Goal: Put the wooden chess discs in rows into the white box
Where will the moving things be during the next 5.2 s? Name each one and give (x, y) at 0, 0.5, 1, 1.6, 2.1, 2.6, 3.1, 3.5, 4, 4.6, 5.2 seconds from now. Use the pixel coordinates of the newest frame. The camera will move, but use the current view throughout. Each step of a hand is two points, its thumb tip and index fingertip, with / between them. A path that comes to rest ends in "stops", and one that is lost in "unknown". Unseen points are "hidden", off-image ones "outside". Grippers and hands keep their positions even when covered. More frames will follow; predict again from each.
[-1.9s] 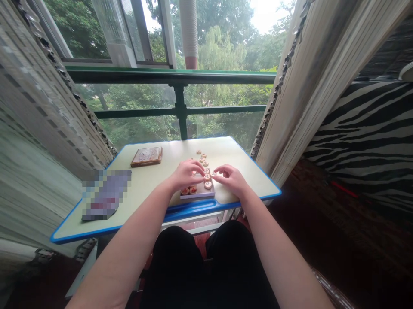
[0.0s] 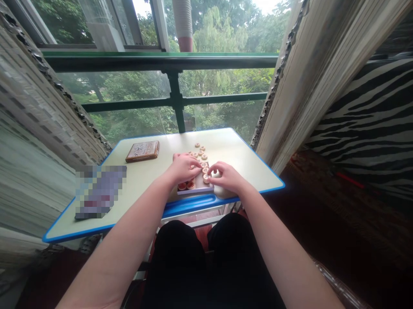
round wooden chess disc: hidden hidden hidden hidden hidden hidden hidden (205, 156) (205, 156) (201, 148) (202, 144)
left hand: (199, 168)/(202, 170) (197, 168)/(203, 171) (194, 165)/(199, 169) (180, 154)/(187, 152) (182, 155)/(187, 152) (179, 154)/(184, 153) (180, 154)/(186, 152) (181, 155)/(187, 153) (191, 146)/(198, 146) (202, 142)/(201, 142) (201, 140)/(201, 141)
right hand: (207, 179)/(208, 175) (208, 180)/(208, 176) (209, 178)/(209, 175) (212, 172)/(209, 171) (200, 148)/(197, 149) (210, 179)/(203, 177) (204, 168)/(201, 167) (212, 154)/(209, 153) (205, 156)/(204, 155) (202, 146)/(203, 143) (202, 147)/(205, 145)

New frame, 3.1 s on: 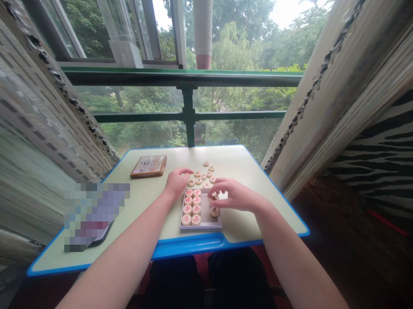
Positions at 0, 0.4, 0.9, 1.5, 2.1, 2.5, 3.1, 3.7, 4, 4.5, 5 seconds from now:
round wooden chess disc: hidden (213, 180) (213, 179) (210, 173) (211, 171) (213, 172) (216, 197) (216, 209) stops
left hand: (187, 176)/(193, 173) (188, 177)/(194, 175) (199, 170)/(206, 168) (212, 169)/(211, 167) (211, 168)/(211, 166) (213, 174)/(215, 167) (215, 206)/(216, 198) (214, 215)/(218, 209) (215, 215)/(215, 212) stops
right hand: (212, 203)/(209, 200) (221, 179)/(218, 176) (213, 180)/(213, 178) (212, 173)/(213, 168) (212, 174)/(214, 171) (216, 173)/(216, 170) (217, 203)/(215, 197) (219, 216)/(218, 209) stops

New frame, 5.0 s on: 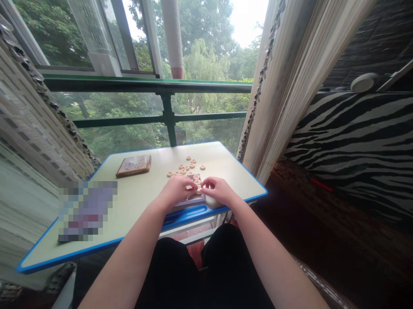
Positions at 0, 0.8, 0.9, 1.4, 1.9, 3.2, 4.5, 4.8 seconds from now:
left hand: (197, 189)/(199, 189) (192, 188)/(197, 188) (192, 188)/(197, 188) (184, 162)/(186, 157) (179, 159)/(180, 156) (188, 159)/(188, 156) stops
right hand: (200, 189)/(201, 188) (201, 189)/(201, 187) (201, 187)/(202, 186) (199, 160)/(197, 159) (194, 161)/(193, 160) (188, 154)/(189, 159) (188, 157)/(188, 155) (189, 157)/(188, 154)

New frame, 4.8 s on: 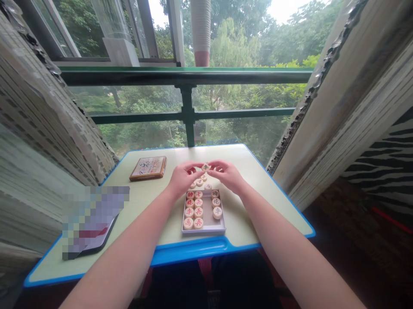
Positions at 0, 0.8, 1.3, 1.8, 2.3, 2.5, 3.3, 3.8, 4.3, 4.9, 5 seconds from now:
round wooden chess disc: (206, 167) (206, 169) (207, 170) (209, 182) (215, 209) (215, 213) (218, 221) stops
left hand: (206, 172)/(205, 165) (206, 173)/(205, 167) (205, 175)/(204, 169) (209, 189)/(207, 182) (214, 220)/(214, 215) (213, 224)/(213, 218) (215, 233)/(213, 228) (216, 233)/(217, 228) (217, 230)/(217, 227) stops
right hand: (208, 171)/(207, 166) (208, 173)/(206, 167) (207, 175)/(206, 168) (211, 189)/(209, 181) (218, 219)/(217, 210) (220, 225)/(217, 215) (223, 232)/(221, 222) (223, 229)/(222, 223) (225, 227)/(222, 223) (223, 227)/(219, 225) (222, 227)/(219, 226)

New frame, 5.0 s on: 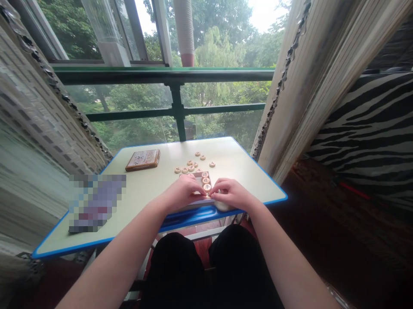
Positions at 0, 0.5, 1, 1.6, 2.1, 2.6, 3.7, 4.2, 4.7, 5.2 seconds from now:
right hand: (211, 195)/(209, 196) (211, 196)/(208, 198) (211, 195)/(209, 197) (210, 195)/(209, 198) (210, 195)/(208, 198) (214, 186)/(210, 188) (197, 162)/(194, 163) (197, 164)/(192, 166) (200, 162)/(197, 162) (200, 161)/(198, 162)

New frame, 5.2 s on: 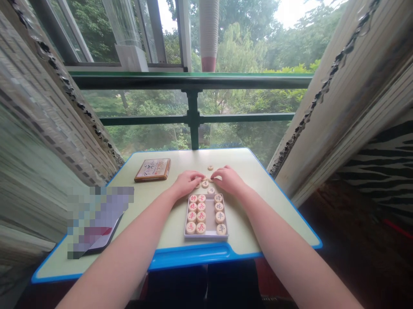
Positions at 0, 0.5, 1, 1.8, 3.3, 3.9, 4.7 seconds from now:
left hand: (201, 179)/(205, 178) (198, 177)/(203, 176) (198, 178)/(204, 178) (189, 183)/(200, 170) (203, 184)/(203, 177) (204, 178)/(204, 177) (204, 178)/(205, 176)
right hand: (213, 179)/(210, 179) (212, 177)/(209, 176) (219, 173)/(214, 172) (209, 173)/(205, 173) (220, 180)/(216, 174) (219, 182)/(214, 177) (208, 178)/(206, 176)

